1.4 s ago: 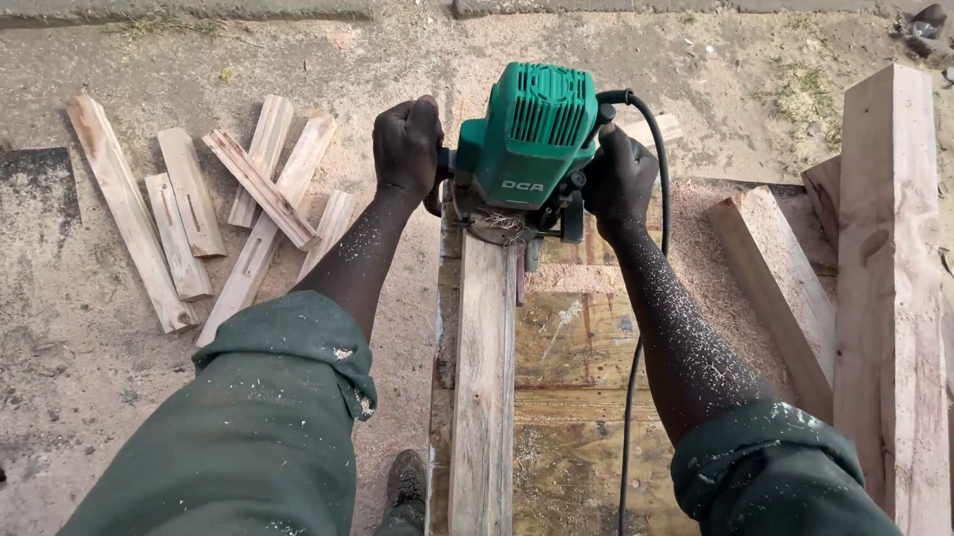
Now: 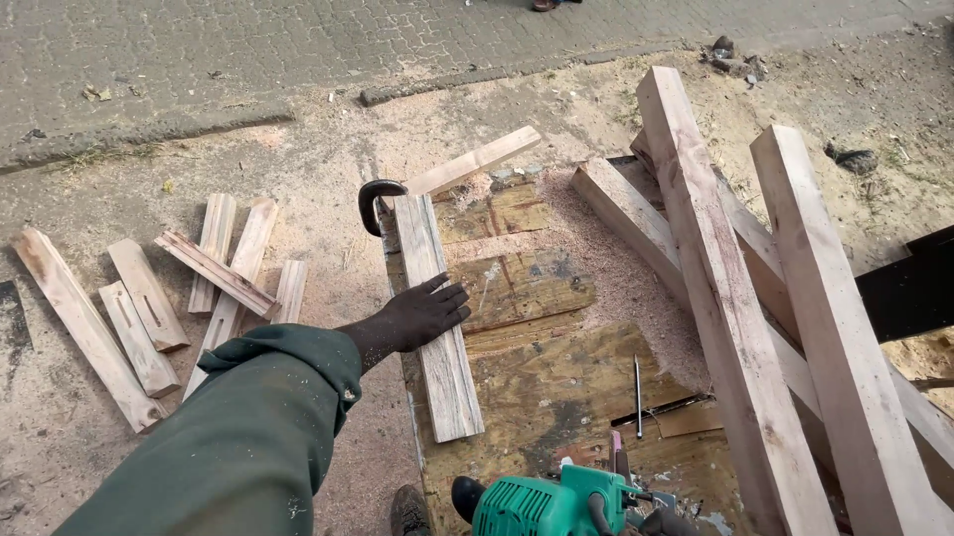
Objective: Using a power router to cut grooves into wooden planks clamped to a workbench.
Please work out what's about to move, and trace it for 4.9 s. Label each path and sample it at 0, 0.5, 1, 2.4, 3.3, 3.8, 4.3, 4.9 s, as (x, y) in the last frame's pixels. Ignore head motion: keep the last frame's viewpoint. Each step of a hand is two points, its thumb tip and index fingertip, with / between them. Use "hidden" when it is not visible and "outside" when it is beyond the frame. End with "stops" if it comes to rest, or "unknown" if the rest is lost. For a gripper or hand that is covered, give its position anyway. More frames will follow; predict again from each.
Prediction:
green power router: hidden hidden (562, 511) (465, 418) (428, 180) (424, 126) (433, 253) (448, 404)
pale grooved wooden plank: (437, 316) (417, 314) (431, 304) stops
left hand: (428, 325)/(462, 310) (459, 299)/(411, 254) (423, 289)/(394, 273) (366, 393)/(376, 415) (362, 153)/(372, 174) (362, 102)/(372, 123) (351, 235)/(359, 257) (354, 367)/(364, 392)

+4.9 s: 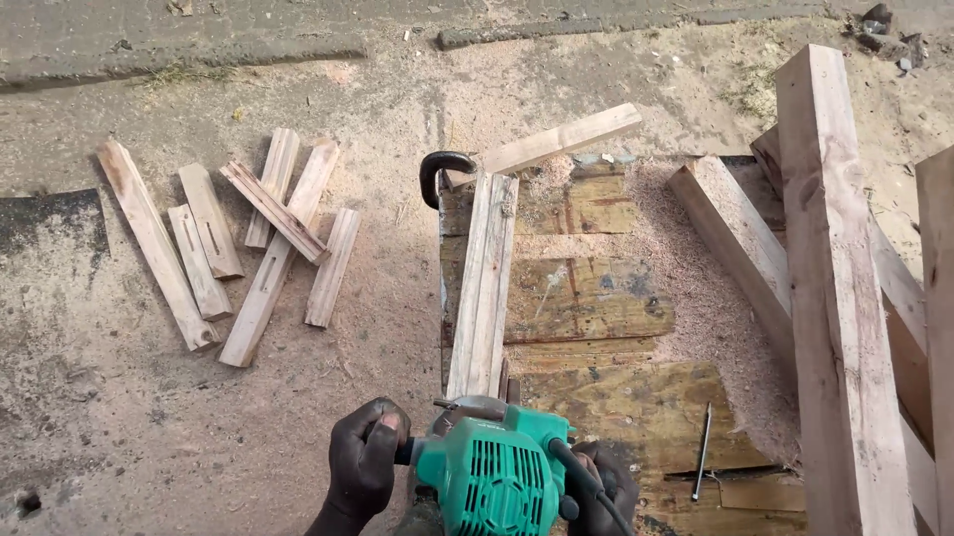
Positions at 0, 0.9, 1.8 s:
green power router: (495, 473) (530, 133) outside
left hand: (390, 416)/(398, 446) (454, 84)/(460, 117) (445, 428)/(425, 411)
right hand: (581, 455)/(561, 468) (594, 123)/(602, 155) outside

